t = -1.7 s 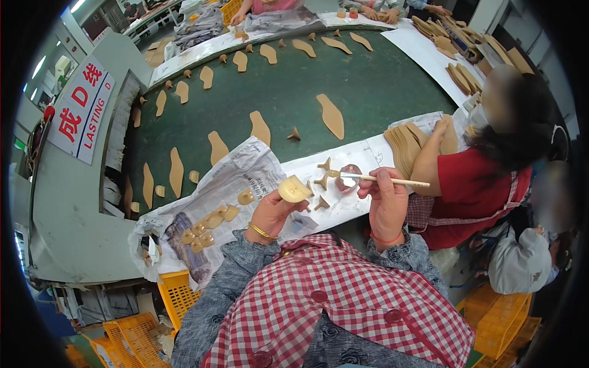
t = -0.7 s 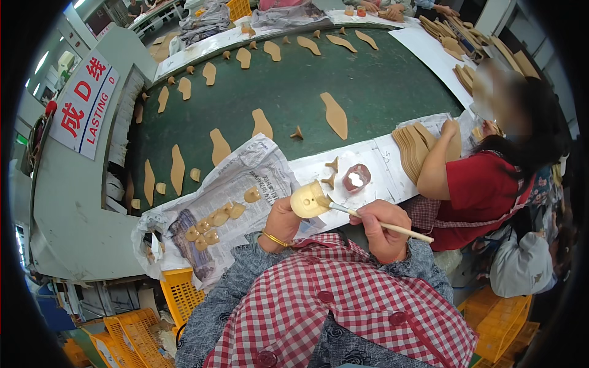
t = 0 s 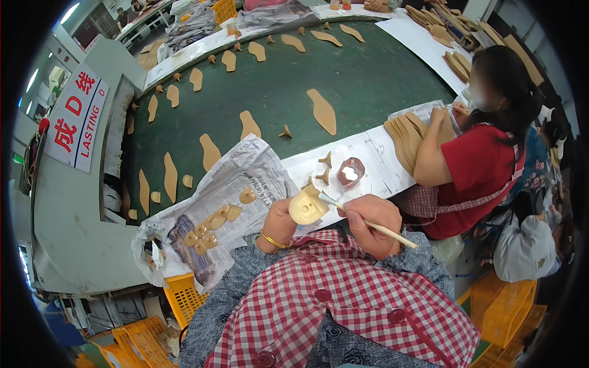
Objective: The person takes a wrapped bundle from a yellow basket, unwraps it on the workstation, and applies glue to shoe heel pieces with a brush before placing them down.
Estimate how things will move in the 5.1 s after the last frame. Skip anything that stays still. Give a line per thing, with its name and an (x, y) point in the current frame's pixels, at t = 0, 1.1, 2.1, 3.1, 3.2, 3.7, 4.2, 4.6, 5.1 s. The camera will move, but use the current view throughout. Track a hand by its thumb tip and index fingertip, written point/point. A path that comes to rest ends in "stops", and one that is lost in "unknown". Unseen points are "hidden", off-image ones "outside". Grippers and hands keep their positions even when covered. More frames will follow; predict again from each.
wooden-handled glue brush: (361, 219) (360, 220) (379, 202) (409, 191) (410, 193) (404, 192) (386, 180) (383, 171) (367, 168)
tan shoe heel piece: (307, 207) (299, 204) (303, 193) (301, 161) stops
tan shoe heel piece: (233, 213) (233, 213) (233, 213) (233, 213) (233, 213) (233, 213) (233, 213) (250, 216) (255, 222)
left hand: (305, 207)/(312, 196) (297, 205)/(300, 193) (304, 202)/(311, 191) (298, 165)/(296, 163) (297, 167)/(295, 164) (238, 189)/(237, 185) (229, 207)/(227, 205) (249, 218)/(246, 210) (250, 227)/(249, 219)
right hand: (355, 210)/(351, 208) (348, 210)/(346, 209) (372, 194)/(368, 191) (410, 186)/(405, 182) (411, 189)/(406, 185) (409, 186)/(402, 184) (387, 173)/(379, 174) (379, 166)/(376, 167) (361, 166)/(363, 166)

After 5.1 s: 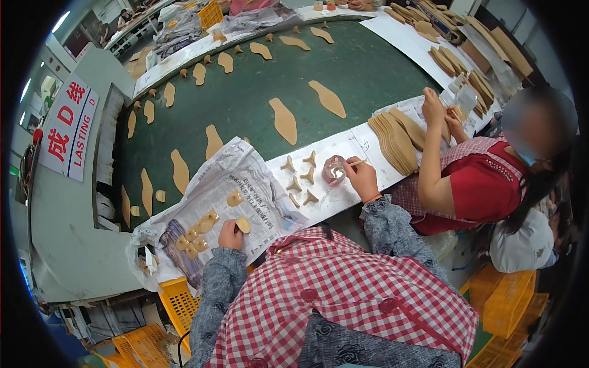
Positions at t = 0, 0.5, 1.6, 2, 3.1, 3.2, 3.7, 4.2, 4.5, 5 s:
wooden-handled glue brush: (351, 165) (363, 164) (367, 170) (364, 172) (343, 204) (341, 203) (333, 214) (336, 213) (337, 209) (385, 192)
tan shoe heel piece: (242, 224) (224, 209) (268, 208) (280, 205) (285, 215) (286, 214) (285, 212) (283, 207) (285, 206) (271, 188)
left hand: (238, 229)/(237, 221) (230, 213)/(228, 210) (266, 218)/(263, 209) (273, 211)/(270, 199) (292, 218)/(293, 205) (293, 219)/(294, 206) (289, 215)/(290, 201) (277, 211)/(278, 198) (277, 211)/(278, 198) (269, 195)/(267, 185)
right hand: (344, 163)/(347, 163) (362, 160)/(359, 162) (368, 170)/(364, 166) (364, 168)/(356, 169) (334, 207)/(328, 202) (333, 206)/(326, 202) (325, 215)/(320, 208) (328, 212)/(324, 206) (331, 210)/(327, 203) (369, 215)/(368, 198)

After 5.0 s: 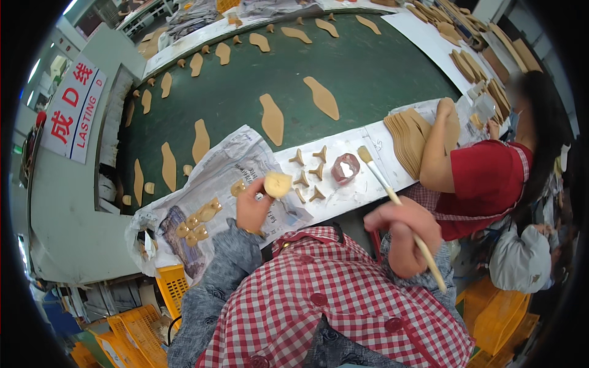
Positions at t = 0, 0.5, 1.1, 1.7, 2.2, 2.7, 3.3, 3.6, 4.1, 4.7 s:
wooden-handled glue brush: (399, 208) (437, 211) (442, 169) (366, 166) (347, 166) (347, 184) (340, 210) (347, 215) (339, 221) (340, 226)
tan shoe heel piece: (277, 185) (302, 119) (299, 125) (275, 132) stops
tan shoe heel piece: (238, 188) (238, 188) (238, 188) (238, 188) (248, 188) (264, 187) (278, 201) (277, 203) stops
left hand: (275, 190)/(273, 179) (293, 127)/(290, 123) (285, 128)/(283, 124) (213, 183)/(214, 179) (237, 191)/(234, 191) (268, 198)/(268, 182) (281, 205)/(283, 194) (282, 206)/(283, 196) (283, 213)/(285, 201) (278, 211)/(275, 199)
right hand: (379, 231)/(380, 212) (436, 282)/(437, 238) (445, 234)/(436, 198) (354, 175)/(347, 165) (352, 158)/(338, 160) (354, 177)/(344, 177) (334, 207)/(325, 204) (342, 210)/(333, 207) (331, 216)/(327, 212) (328, 220)/(327, 217)

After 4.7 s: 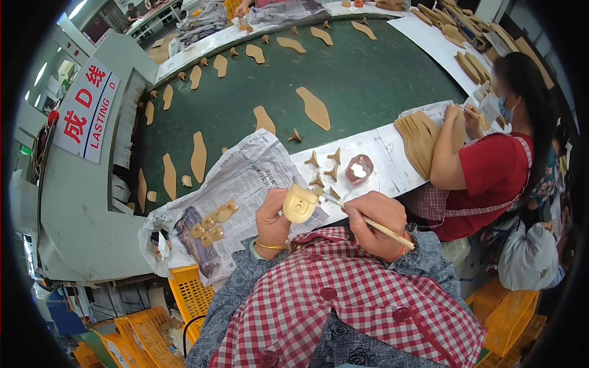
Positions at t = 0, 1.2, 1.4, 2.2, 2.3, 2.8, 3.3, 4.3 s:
wooden-handled glue brush: (363, 217) (366, 209) (359, 205) (424, 194) (425, 194) (422, 177) (384, 175) (390, 175)
tan shoe heel piece: (299, 204) (299, 201) (301, 198) (328, 121) (329, 118) (328, 124) stops
tan shoe heel piece: (230, 207) (230, 207) (230, 207) hidden hidden hidden (228, 209) (254, 166)
left hand: (299, 208)/(297, 196) (302, 207)/(302, 195) (305, 207)/(307, 196) (325, 125)/(323, 122) (329, 123)/(328, 120) (315, 105)/(312, 103) (219, 199)/(218, 197) (259, 173)/(265, 172)
right hand: (352, 212)/(350, 209) (353, 209)/(352, 203) (347, 203)/(346, 198) (421, 189)/(419, 186) (424, 190)/(421, 188) (423, 176)/(420, 172) (386, 170)/(380, 167) (389, 168)/(382, 168)

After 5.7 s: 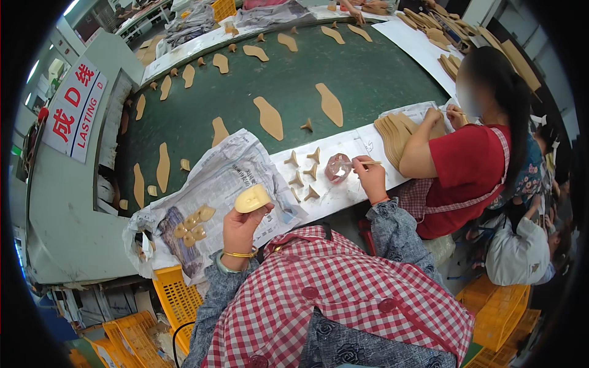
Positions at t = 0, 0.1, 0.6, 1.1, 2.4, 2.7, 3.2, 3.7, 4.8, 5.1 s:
wooden-handled glue brush: (357, 164) (363, 162) (371, 174) (375, 163) (351, 199) (346, 200) (338, 205) (339, 205) (326, 192) (325, 202)
tan shoe heel piece: (252, 199) (250, 197) (269, 190) (282, 192) (293, 203) (291, 204) (291, 202) (288, 202) (281, 198) (279, 200)
left hand: (262, 209)/(261, 196) (261, 208)/(261, 194) (277, 198)/(275, 186) (285, 200)/(283, 189) (294, 210)/(294, 198) (295, 211)/(296, 200) (290, 209)/(289, 196) (280, 203)/(282, 194) (281, 208)/(285, 198) (272, 203)/(273, 194)
right hand: (355, 161)/(354, 161) (363, 159)/(360, 160) (375, 173)/(370, 170) (385, 164)/(376, 162) (345, 196)/(339, 197) (336, 197)/(330, 197) (328, 203)/(327, 200) (331, 203)/(330, 199) (319, 191)/(316, 187) (318, 198)/(314, 194)

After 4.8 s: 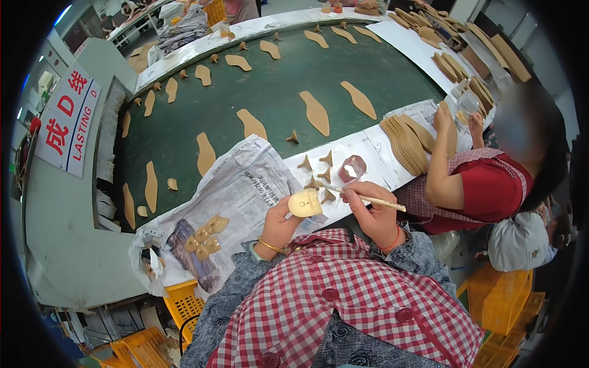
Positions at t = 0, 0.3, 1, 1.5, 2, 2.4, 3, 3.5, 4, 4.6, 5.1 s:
wooden-handled glue brush: (359, 195) (358, 204) (388, 184) (413, 173) (415, 170) (406, 167) (369, 203) (380, 168) (365, 164) (385, 161) (383, 168)
tan shoe heel piece: (305, 203) (304, 206) (303, 185) (329, 115) (335, 123) stops
tan shoe heel piece: (220, 224) (220, 224) (220, 224) (220, 224) (220, 224) (220, 224) (218, 222) (256, 208) (261, 211) (255, 206) (284, 200)
left hand: (305, 214)/(308, 202) (296, 209)/(298, 200) (297, 191)/(298, 182) (323, 123)/(319, 121) (325, 122)/(322, 119) (234, 147)/(231, 146) (214, 224)/(212, 217) (255, 214)/(253, 205) (259, 215)/(256, 208) (264, 209)/(260, 203) (293, 206)/(286, 197)
right hand: (352, 194)/(348, 190) (352, 201)/(346, 198) (382, 180)/(378, 179) (409, 171)/(406, 166) (416, 171)/(410, 165) (409, 167)/(401, 161) (367, 200)/(358, 193) (377, 167)/(374, 165) (361, 164)/(361, 162) (390, 157)/(383, 158) (388, 169)/(384, 165)

